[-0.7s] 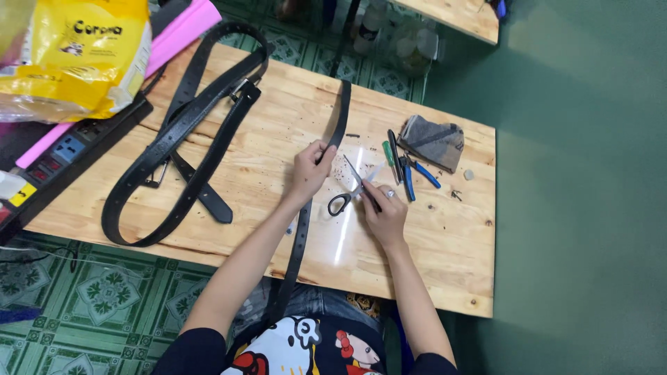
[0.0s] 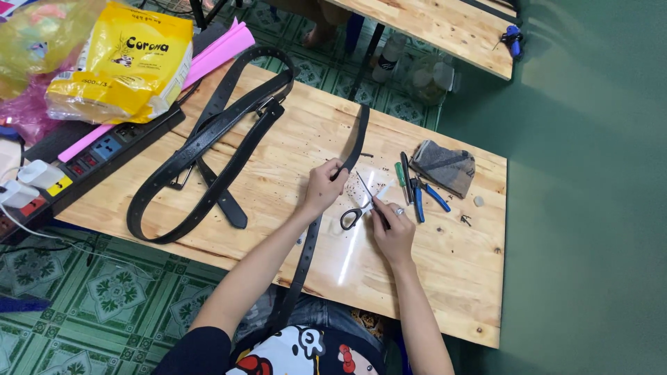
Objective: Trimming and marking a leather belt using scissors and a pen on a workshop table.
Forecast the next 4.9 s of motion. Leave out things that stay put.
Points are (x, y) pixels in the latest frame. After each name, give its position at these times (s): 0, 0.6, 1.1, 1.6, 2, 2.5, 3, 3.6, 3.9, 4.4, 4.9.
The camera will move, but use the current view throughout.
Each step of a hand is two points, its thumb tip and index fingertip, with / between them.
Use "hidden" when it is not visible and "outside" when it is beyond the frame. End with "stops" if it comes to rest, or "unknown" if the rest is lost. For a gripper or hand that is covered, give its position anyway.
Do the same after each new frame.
black-handled scissors: (369, 204) (368, 205) (375, 204) (376, 207) (376, 205) (379, 210) (397, 207) (403, 201) (405, 201) (403, 196) (405, 193)
right hand: (373, 209)/(372, 199) (372, 212)/(371, 200) (378, 209)/(378, 198) (378, 210)/(382, 210) (377, 208)/(382, 207) (382, 209)/(389, 195) (391, 211)/(398, 190) (409, 222)/(405, 182) (406, 220)/(407, 180) (406, 212)/(400, 185) (394, 206)/(401, 184)

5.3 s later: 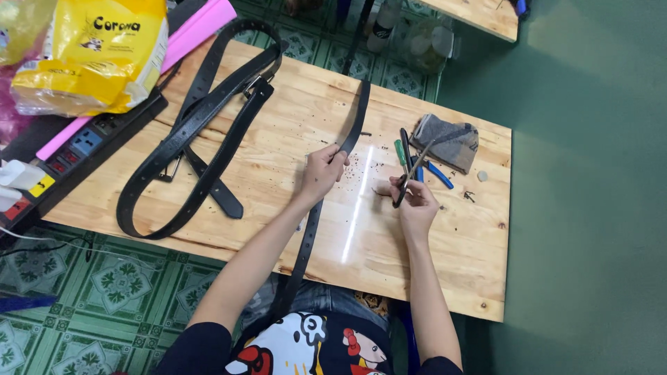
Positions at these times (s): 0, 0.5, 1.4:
black-handled scissors: (411, 173) (381, 184) (376, 182)
left hand: (343, 153)/(348, 165) (334, 148)/(351, 154) (339, 159)/(352, 146)
right hand: (387, 188)/(400, 181) (380, 197)/(389, 195) (380, 194)/(391, 194)

